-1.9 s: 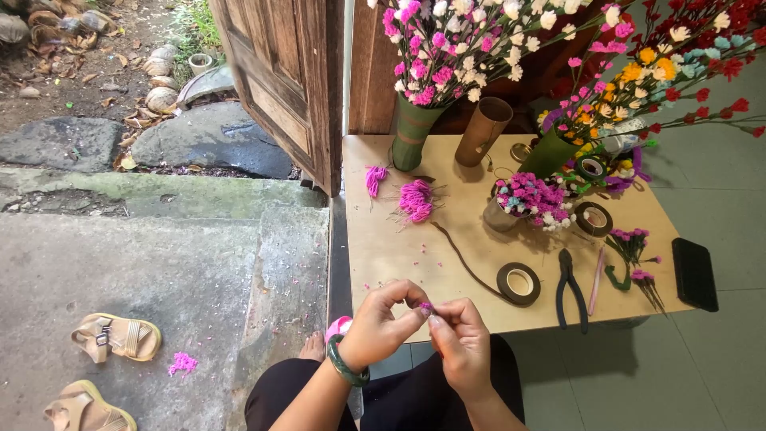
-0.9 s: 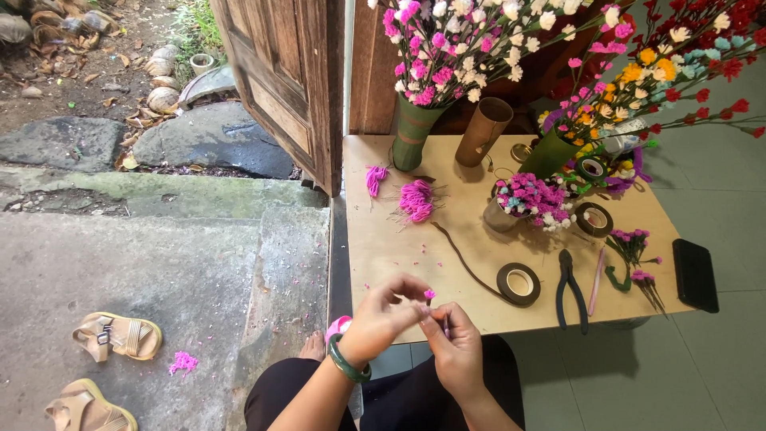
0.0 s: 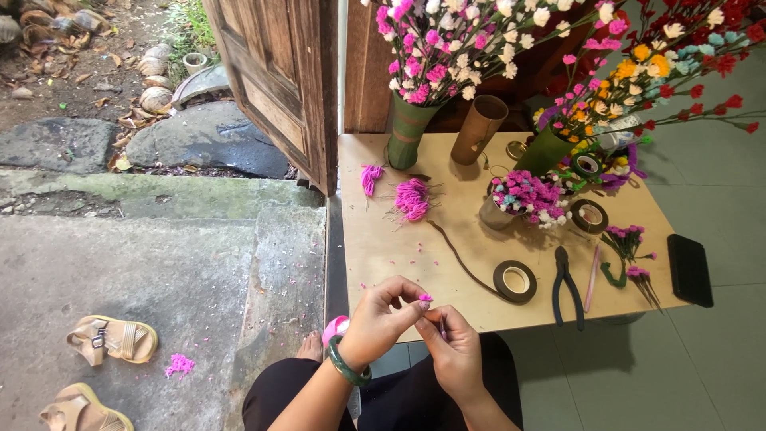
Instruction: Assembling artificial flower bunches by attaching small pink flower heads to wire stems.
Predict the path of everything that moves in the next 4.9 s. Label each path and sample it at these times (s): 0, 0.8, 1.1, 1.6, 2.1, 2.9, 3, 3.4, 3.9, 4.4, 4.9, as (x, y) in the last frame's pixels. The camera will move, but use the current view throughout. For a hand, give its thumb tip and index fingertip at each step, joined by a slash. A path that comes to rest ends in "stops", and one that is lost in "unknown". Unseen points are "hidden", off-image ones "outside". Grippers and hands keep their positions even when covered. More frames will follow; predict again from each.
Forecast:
left hand: (421, 306)/(424, 303) (425, 314)/(426, 311) (423, 315)/(425, 314) (426, 310)/(430, 307) (411, 289)/(416, 265) (430, 310)/(433, 309) (430, 311)/(432, 309) (428, 313)/(430, 312) (426, 308)/(429, 303) (399, 292)/(399, 249) (425, 315)/(427, 307)
right hand: (419, 324)/(420, 325) (436, 322)/(434, 314) (434, 324)/(433, 315) (428, 332)/(429, 319) (423, 325)/(424, 327) (441, 323)/(441, 314) (439, 322)/(440, 314) (437, 324)/(437, 316) (425, 331)/(427, 319) (424, 327)/(421, 328) (424, 322)/(421, 325)

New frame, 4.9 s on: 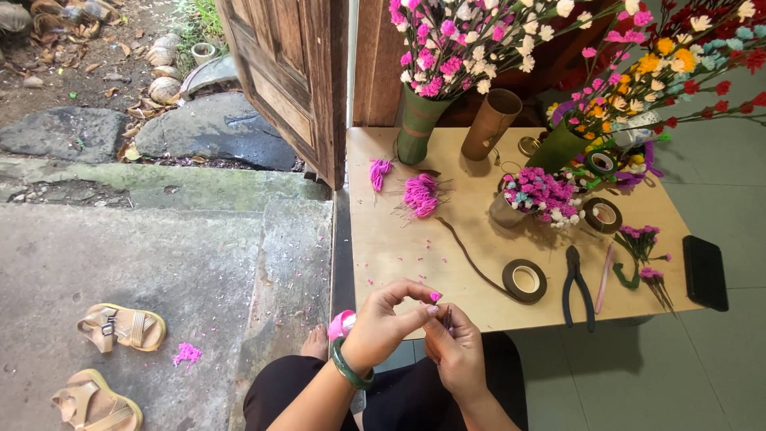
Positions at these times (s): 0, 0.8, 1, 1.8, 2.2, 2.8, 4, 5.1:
small pink flower on wire stem: (434, 298) (429, 293) (430, 294) (432, 302) (433, 308) (436, 309) (436, 316) (432, 291)
small purple-handled snips: (450, 326) (443, 345) hidden hidden hidden hidden hidden (463, 327)
left hand: (430, 312)/(432, 304) (426, 303)/(429, 298) (425, 303)/(430, 297) (428, 308)/(429, 304) (428, 313)/(431, 310) (428, 315)/(432, 313) (430, 322)/(431, 320) (429, 299)/(434, 289)
right hand: (429, 319)/(426, 322) (444, 319)/(439, 307) (447, 317)/(447, 304) (439, 318)/(440, 310) (442, 320)/(443, 314) (443, 327)/(444, 313) (450, 330)/(449, 322) (432, 331)/(436, 309)

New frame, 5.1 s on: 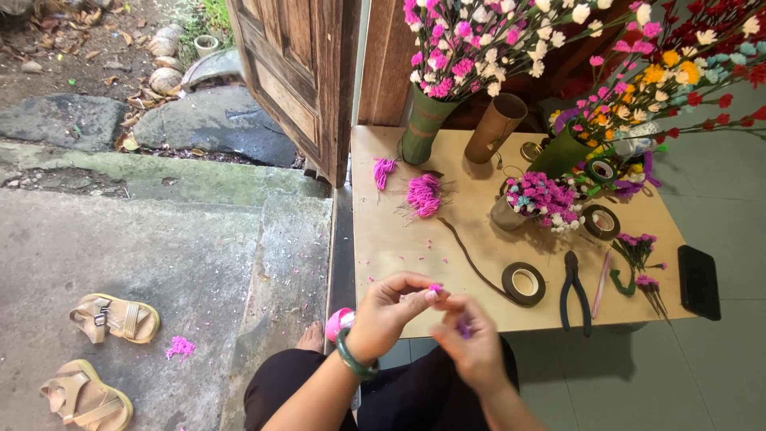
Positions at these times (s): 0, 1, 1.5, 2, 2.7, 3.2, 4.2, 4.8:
small purple-handled snips: (463, 327) (455, 320) (457, 320) (449, 326) (445, 324) (447, 322) (439, 304) hidden
left hand: (431, 298)/(436, 288) (436, 282)/(428, 244) (432, 299)/(437, 279) (429, 292)/(423, 292) (423, 292)/(423, 294) (428, 294)/(428, 290) (428, 297)/(431, 293) (430, 299)/(434, 294)
right hand: (433, 330)/(436, 308) (430, 312)/(432, 318) (432, 314)/(436, 318) (423, 324)/(429, 330) (420, 323)/(425, 330) (423, 319)/(426, 325) (441, 313)/(441, 303) (442, 311)/(444, 302)

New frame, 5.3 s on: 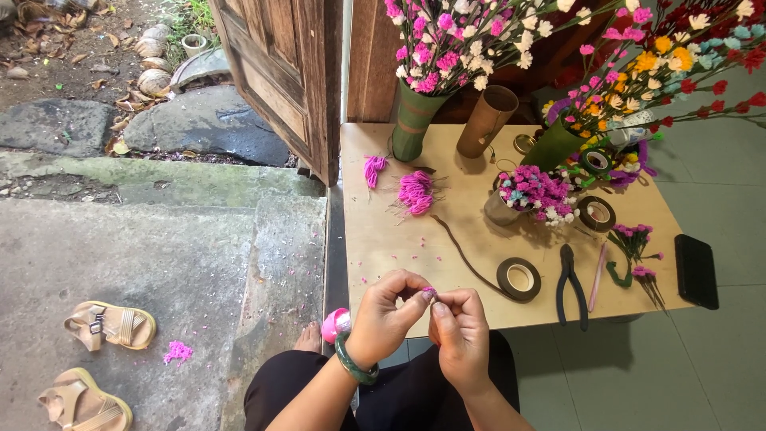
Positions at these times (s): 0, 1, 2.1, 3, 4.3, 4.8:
left hand: (424, 299)/(428, 296) (427, 304)/(429, 301) (411, 282)/(422, 264) (415, 280)/(429, 271) (420, 299)/(425, 300) (417, 302)/(433, 289)
right hand: (438, 309)/(439, 303) (442, 314)/(441, 307) (425, 315)/(426, 322) (434, 311)/(428, 317) (426, 320)/(425, 320) (432, 315)/(432, 314)

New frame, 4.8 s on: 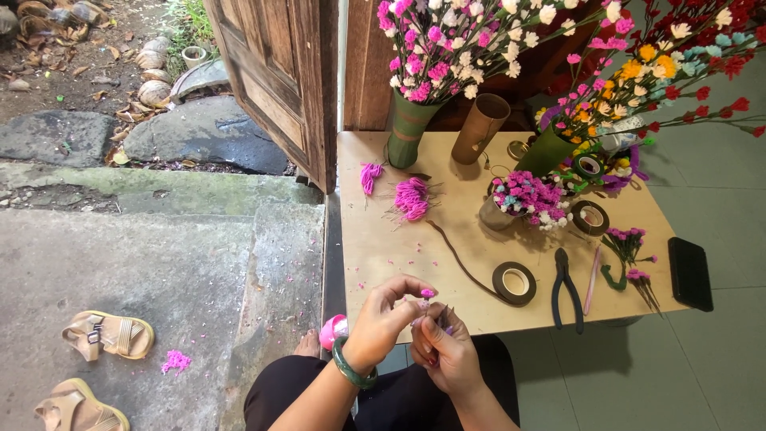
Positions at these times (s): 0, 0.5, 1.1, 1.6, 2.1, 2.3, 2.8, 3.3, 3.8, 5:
small purple-handled snips: (446, 323) (443, 325) (443, 319) (443, 322) (440, 325) (438, 319) (437, 313) (434, 315) (462, 319) (442, 333)
left hand: (413, 306)/(429, 294) (421, 304)/(423, 307) (418, 295)/(431, 291) (423, 303)/(424, 302) (422, 303)/(425, 303) (421, 302)/(423, 303) (421, 311)/(424, 310) (419, 316)/(424, 314) (421, 305)/(426, 301) (412, 307)/(420, 303)
right hand: (428, 320)/(429, 319) (424, 324)/(424, 325) (426, 320)/(425, 318) (428, 319)/(420, 325) (422, 322)/(420, 327) (426, 317)/(424, 332) (442, 325)/(439, 313) (436, 325)/(436, 319) (445, 321)/(449, 299) (416, 329)/(418, 332)

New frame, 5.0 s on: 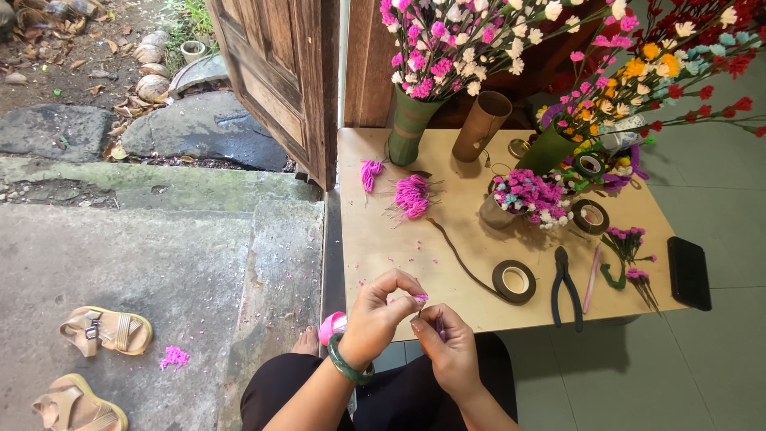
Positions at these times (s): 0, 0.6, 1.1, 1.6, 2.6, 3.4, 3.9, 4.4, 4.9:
left hand: (412, 304)/(419, 300) (418, 302)/(423, 287) (421, 305)/(425, 297) (418, 301)/(426, 300) (416, 310)/(427, 296) (418, 313)/(407, 315) (425, 310)/(423, 305) (416, 287)/(423, 276) (422, 305)/(426, 302)

